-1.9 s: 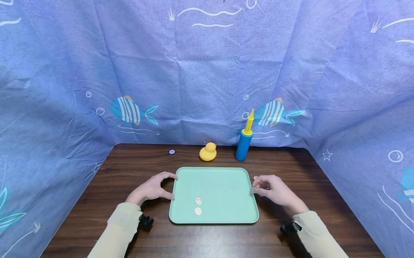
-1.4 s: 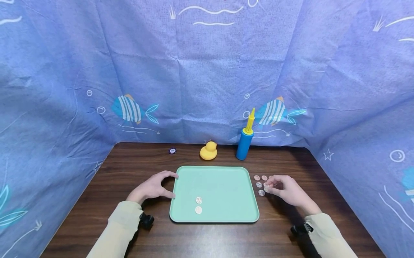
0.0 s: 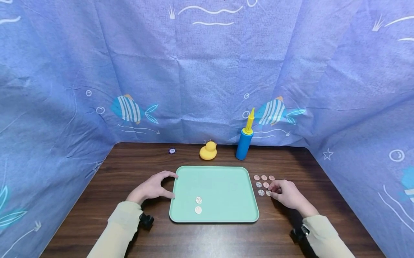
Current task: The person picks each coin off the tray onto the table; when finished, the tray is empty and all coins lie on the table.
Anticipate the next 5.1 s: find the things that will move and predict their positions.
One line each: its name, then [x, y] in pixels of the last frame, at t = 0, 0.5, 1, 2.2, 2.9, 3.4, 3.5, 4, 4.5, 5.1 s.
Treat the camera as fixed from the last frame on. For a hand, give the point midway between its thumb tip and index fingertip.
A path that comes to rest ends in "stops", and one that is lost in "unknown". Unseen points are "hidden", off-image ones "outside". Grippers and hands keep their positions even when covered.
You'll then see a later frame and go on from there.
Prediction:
right hand: [271, 195] [271, 194] [269, 190] [212, 196] [195, 203] stops

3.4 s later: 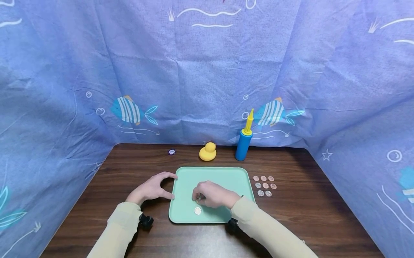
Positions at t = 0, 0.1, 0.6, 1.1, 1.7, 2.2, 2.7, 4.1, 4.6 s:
silver coin: [198, 201] [198, 200] [198, 200] [198, 201] [198, 201] [198, 200] [202, 199] [238, 188] [257, 185]
right hand: [195, 203] [195, 203] [195, 203] [196, 203] [196, 203] [196, 202] [199, 201] [238, 189] [257, 187]

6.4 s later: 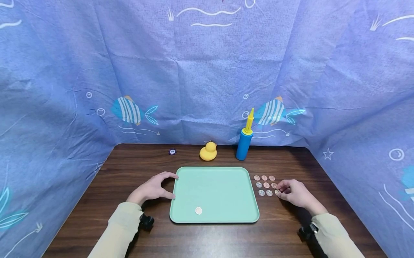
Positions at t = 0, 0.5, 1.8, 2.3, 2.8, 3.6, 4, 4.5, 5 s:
right hand: [278, 195] [278, 195] [252, 185] [222, 193] [197, 212] [194, 213] [194, 213] stops

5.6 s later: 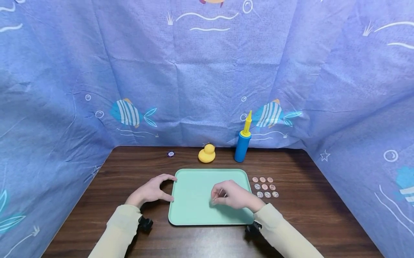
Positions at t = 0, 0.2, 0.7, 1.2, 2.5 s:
silver coin: [213, 202] [222, 197] [248, 189] [263, 195] [263, 203]
right hand: [213, 203] [222, 198] [250, 190] [265, 196] [264, 205]

